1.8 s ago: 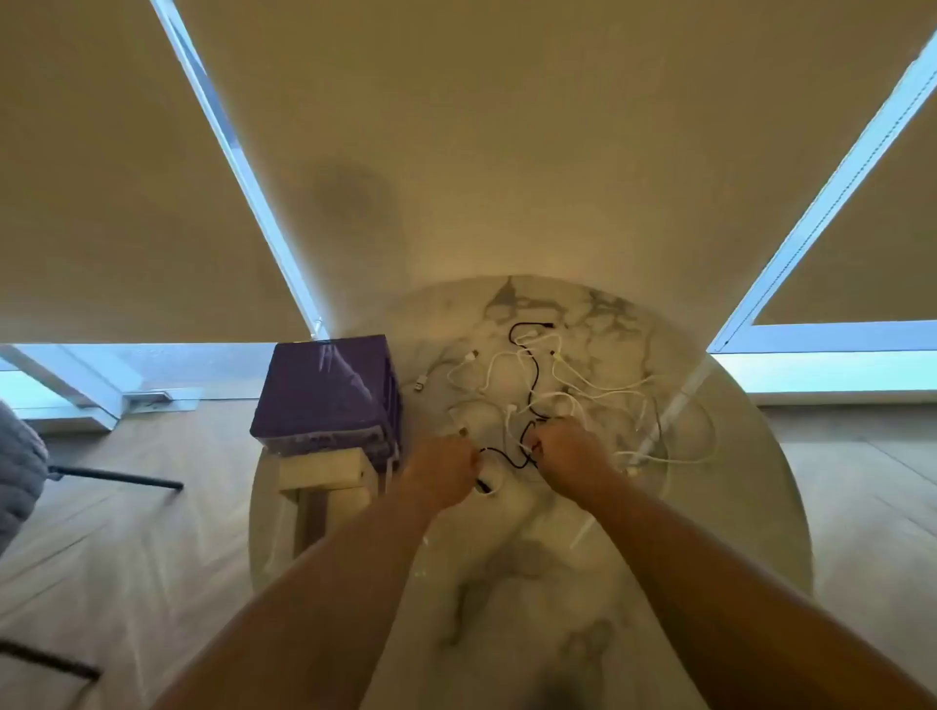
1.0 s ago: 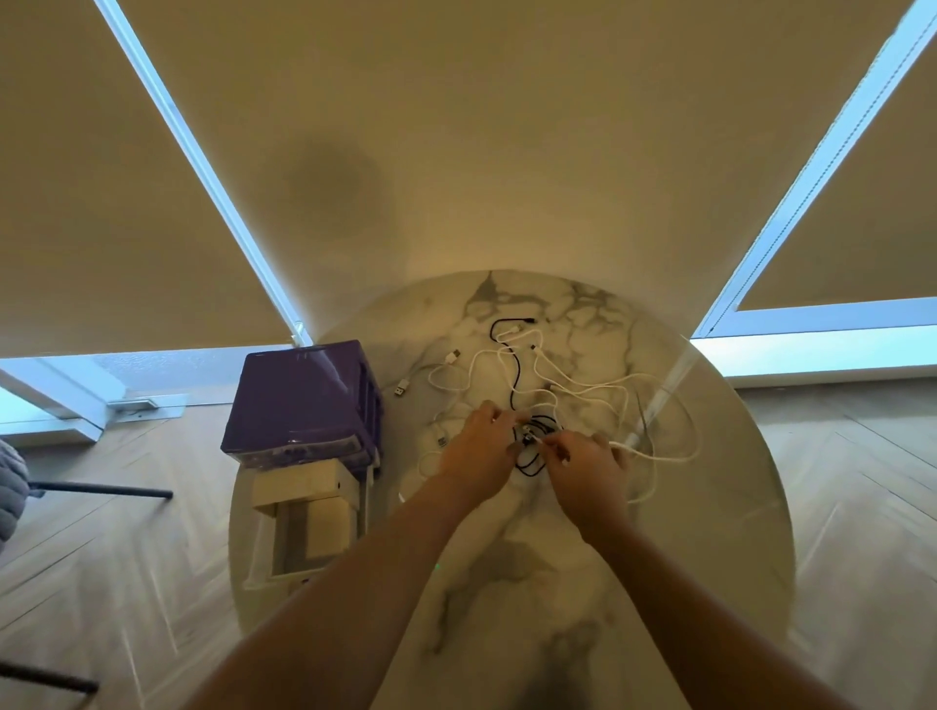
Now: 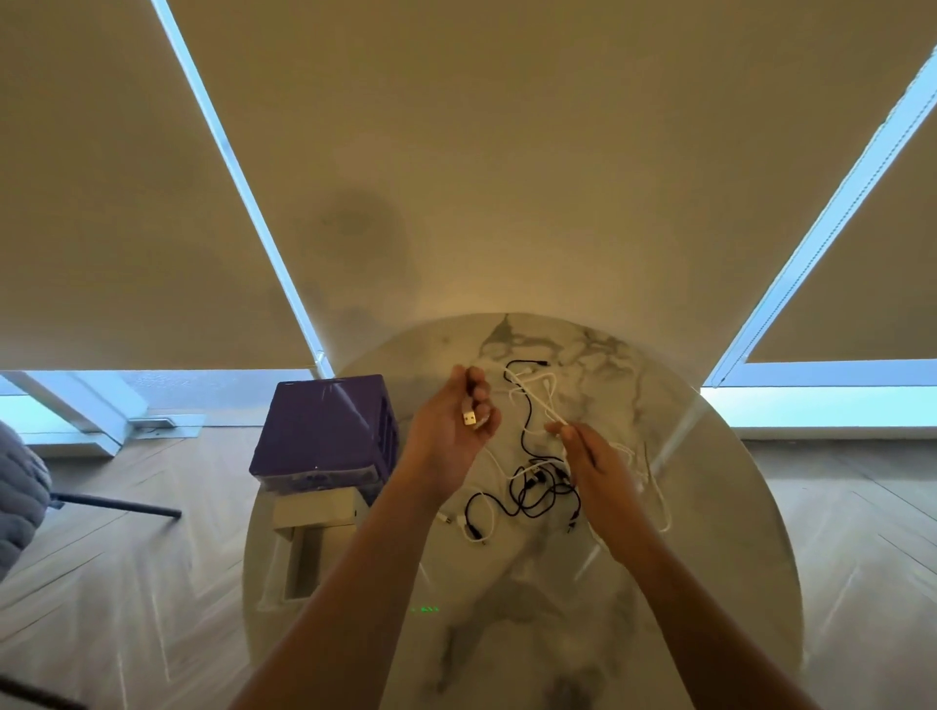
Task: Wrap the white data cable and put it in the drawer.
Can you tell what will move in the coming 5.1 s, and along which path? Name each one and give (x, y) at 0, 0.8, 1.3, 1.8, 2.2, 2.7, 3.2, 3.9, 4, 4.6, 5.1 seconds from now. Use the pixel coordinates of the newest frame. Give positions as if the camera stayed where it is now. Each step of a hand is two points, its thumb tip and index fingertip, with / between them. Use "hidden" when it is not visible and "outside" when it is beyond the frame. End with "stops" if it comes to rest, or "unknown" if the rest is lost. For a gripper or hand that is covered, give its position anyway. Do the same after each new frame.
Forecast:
white data cable: (550, 411) (546, 414) (541, 385) (537, 359) (561, 383) (592, 281) (563, 430) (498, 441) (493, 441) (524, 435) (524, 417)
left hand: (465, 367)/(487, 377) (473, 380)/(489, 366) (508, 387)/(529, 428) (463, 352)/(484, 371) (410, 352)/(408, 363) (442, 380)/(465, 397) (454, 395)/(475, 415) (457, 386)/(493, 383) (462, 382)/(492, 376) (501, 429)/(530, 458) (486, 393)/(493, 427)
right hand: (568, 428)/(546, 427) (539, 431)/(536, 452) (557, 375)/(550, 381) (565, 388)/(548, 368) (596, 458)/(580, 467) (650, 352)/(621, 353) (585, 523)/(595, 497) (508, 466)/(490, 461) (507, 476)/(493, 484) (558, 416)/(548, 428) (550, 446)/(536, 440)

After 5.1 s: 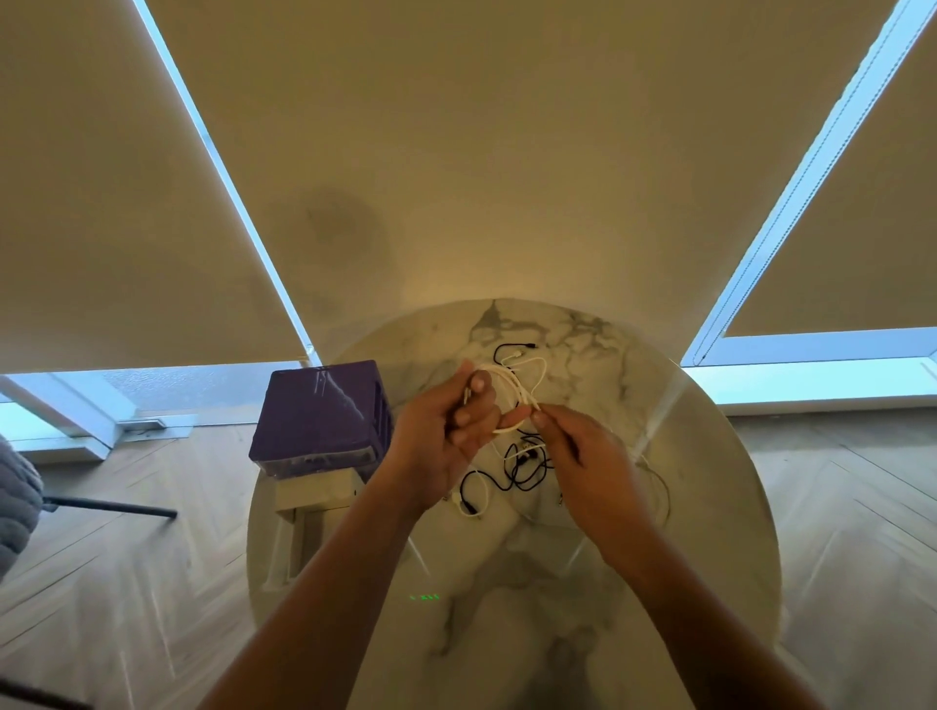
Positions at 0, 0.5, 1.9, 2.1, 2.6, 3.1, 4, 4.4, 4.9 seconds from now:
white data cable: (512, 386) (474, 376) (518, 408) (515, 417) (518, 434) (534, 424) (533, 411) (529, 422) (531, 408)
left hand: (476, 366)/(484, 395) (424, 340)/(449, 345) (491, 382)/(488, 415) (497, 388)/(498, 423) (506, 391)/(500, 432) (490, 402)/(517, 393) (524, 397)/(522, 378) (513, 390)/(514, 385) (530, 385)/(529, 368)
right hand: (538, 413)/(525, 410) (532, 465)/(525, 461) (542, 428)/(527, 387) (526, 411)/(514, 389) (532, 429)/(516, 432) (552, 413)/(549, 420) (549, 401)/(539, 407) (539, 412)/(540, 422) (546, 398)/(532, 405)

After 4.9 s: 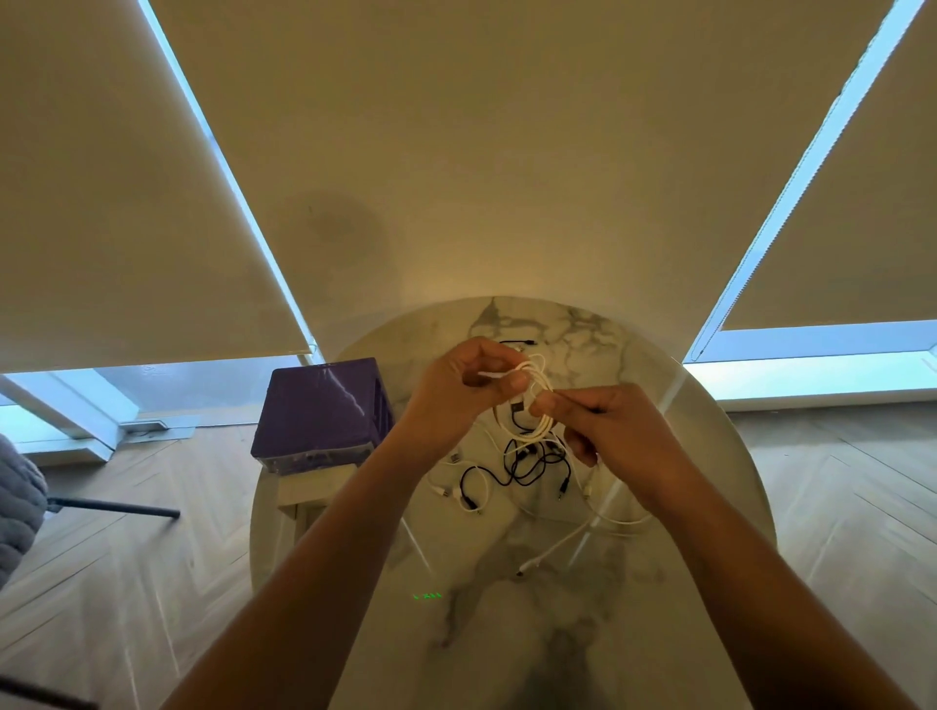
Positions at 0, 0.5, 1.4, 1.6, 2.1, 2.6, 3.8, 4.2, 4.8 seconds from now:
white data cable: (527, 401) (537, 402) (503, 392) (491, 380) (515, 391) (516, 388) (503, 372) (509, 363) (509, 402)
left hand: (526, 379)/(525, 362) (511, 393)/(531, 366) (474, 385)/(489, 380) (460, 377)/(472, 370) (482, 390)/(496, 381) (485, 384)/(492, 372) (472, 366)/(474, 349) (484, 376)/(492, 370) (500, 382)/(504, 376)
right hand: (541, 391)/(528, 398) (561, 394)/(543, 407) (555, 403)/(537, 403) (541, 452)/(527, 440) (547, 391)/(530, 376) (504, 426)/(499, 395) (508, 408)/(506, 410) (544, 378)/(534, 362) (525, 398)/(511, 385)

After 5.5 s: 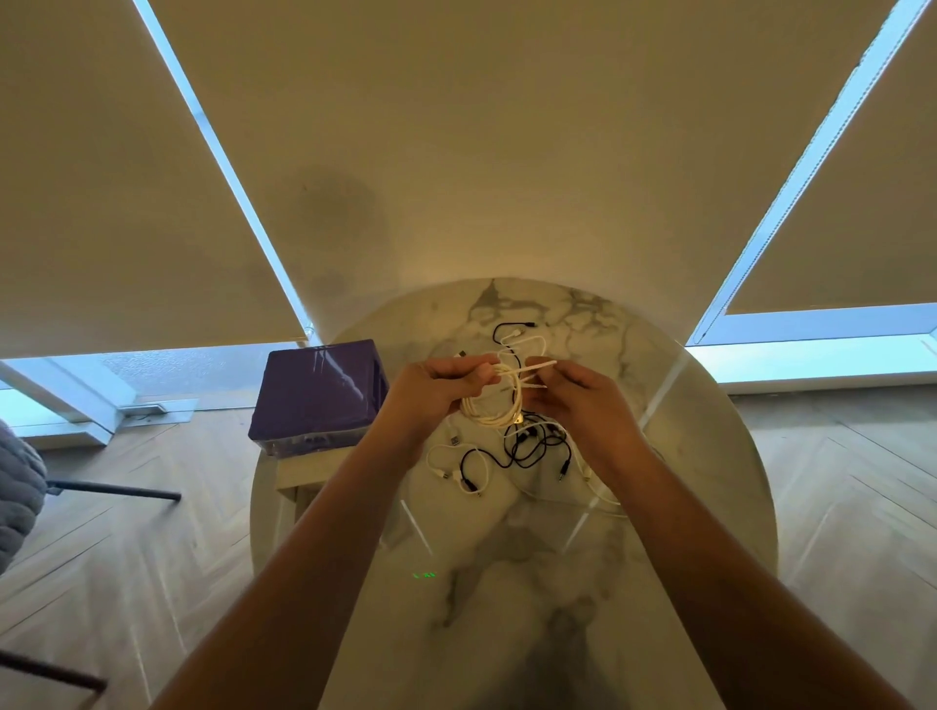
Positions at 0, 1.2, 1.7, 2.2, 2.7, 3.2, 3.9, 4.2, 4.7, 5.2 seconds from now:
white data cable: (498, 394) (506, 387) (502, 388) (496, 384) (486, 383) (488, 386) (488, 403) (495, 401) (506, 389) (516, 388)
left hand: (488, 373)/(495, 358) (492, 373)/(499, 357) (487, 373)/(495, 360) (473, 366)/(486, 353) (473, 349)/(487, 370) (471, 361)/(485, 368) (489, 371)/(493, 382) (489, 368)/(495, 372) (488, 362)/(494, 363) (491, 365)/(499, 365)
right hand: (543, 370)/(524, 365) (503, 407)/(500, 383) (504, 445)/(521, 394) (521, 470)/(505, 456) (516, 393)/(508, 418) (529, 403)/(524, 402) (527, 403)/(513, 398) (529, 393)/(513, 384) (502, 403)/(493, 386) (503, 410)/(499, 393)

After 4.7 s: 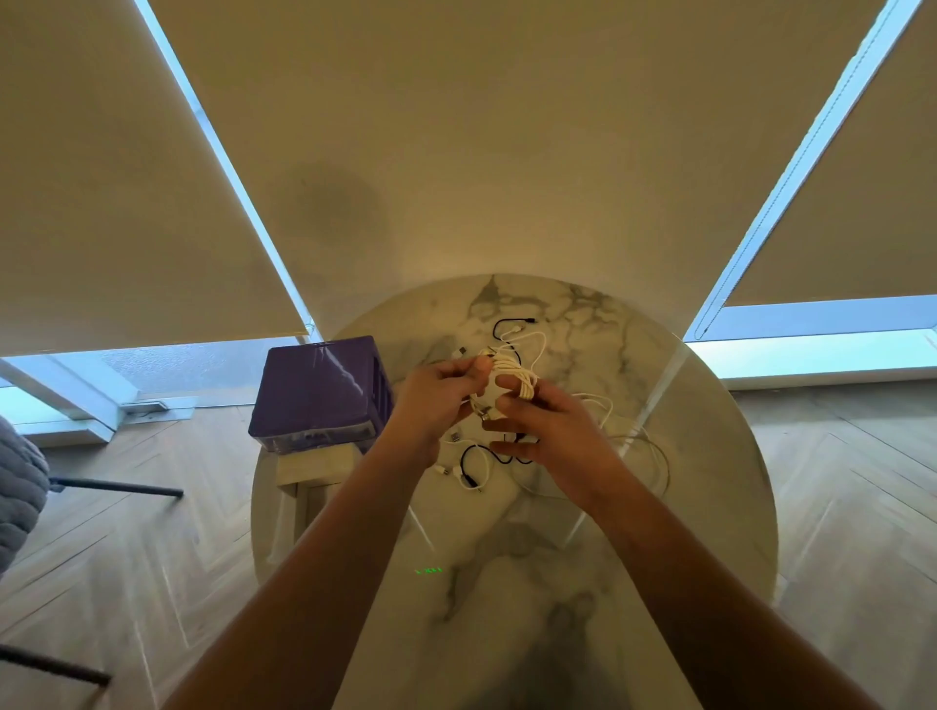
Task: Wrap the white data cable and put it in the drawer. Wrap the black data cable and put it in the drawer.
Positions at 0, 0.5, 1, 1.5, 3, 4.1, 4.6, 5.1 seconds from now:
white data cable: (505, 385) (515, 384) (500, 383) (502, 399) (490, 399) (343, 510) (327, 516) (328, 524)
left hand: (487, 358)/(493, 359) (490, 360)/(498, 361) (480, 364)/(496, 377) (492, 372)/(505, 391) (469, 386)/(488, 396) (293, 541)/(281, 535) (296, 534)/(289, 542) (290, 538)/(281, 540)
right hand: (501, 399)/(492, 381) (502, 406)/(499, 389) (511, 417)/(502, 398) (515, 416)/(508, 408) (511, 413)/(507, 399) (354, 502)/(367, 501) (333, 505)/(352, 501) (344, 517)/(354, 513)

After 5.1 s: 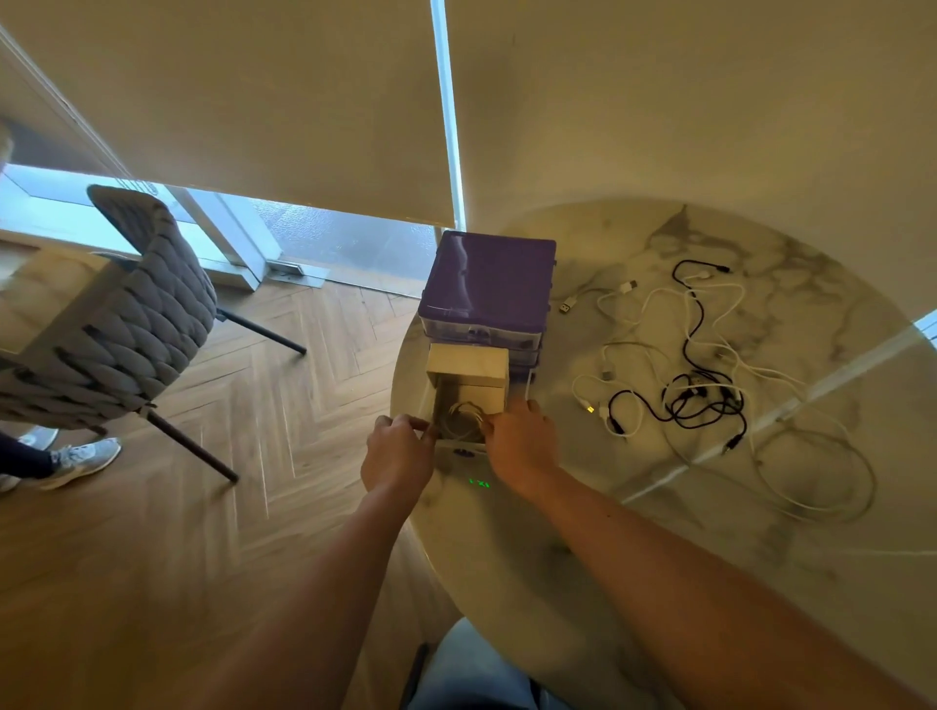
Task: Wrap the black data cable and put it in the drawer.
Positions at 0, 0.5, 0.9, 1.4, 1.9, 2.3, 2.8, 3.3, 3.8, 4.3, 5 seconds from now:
black data cable: (684, 408) (684, 408) (684, 408) (686, 421) (746, 387) (753, 379) (732, 374) (747, 387) (768, 373) (762, 370) (709, 398)
left hand: (431, 422)/(420, 421) (569, 410)/(561, 408) (618, 434)/(614, 420) (606, 422)/(604, 414) (620, 382)/(627, 404) (676, 337)/(688, 364) (667, 299)/(699, 297) (685, 323)/(716, 330) (694, 342)/(726, 380) (702, 314)/(722, 339) (667, 301)/(696, 312)
right hand: (484, 420)/(490, 419) (609, 415)/(609, 415) (677, 419)/(666, 400) (675, 432)/(676, 426) (747, 379)/(750, 373) (755, 389)/(754, 384) (724, 382)/(709, 368) (738, 379)/(753, 420) (747, 351)/(762, 350) (731, 369)/(710, 366) (698, 395)/(675, 403)

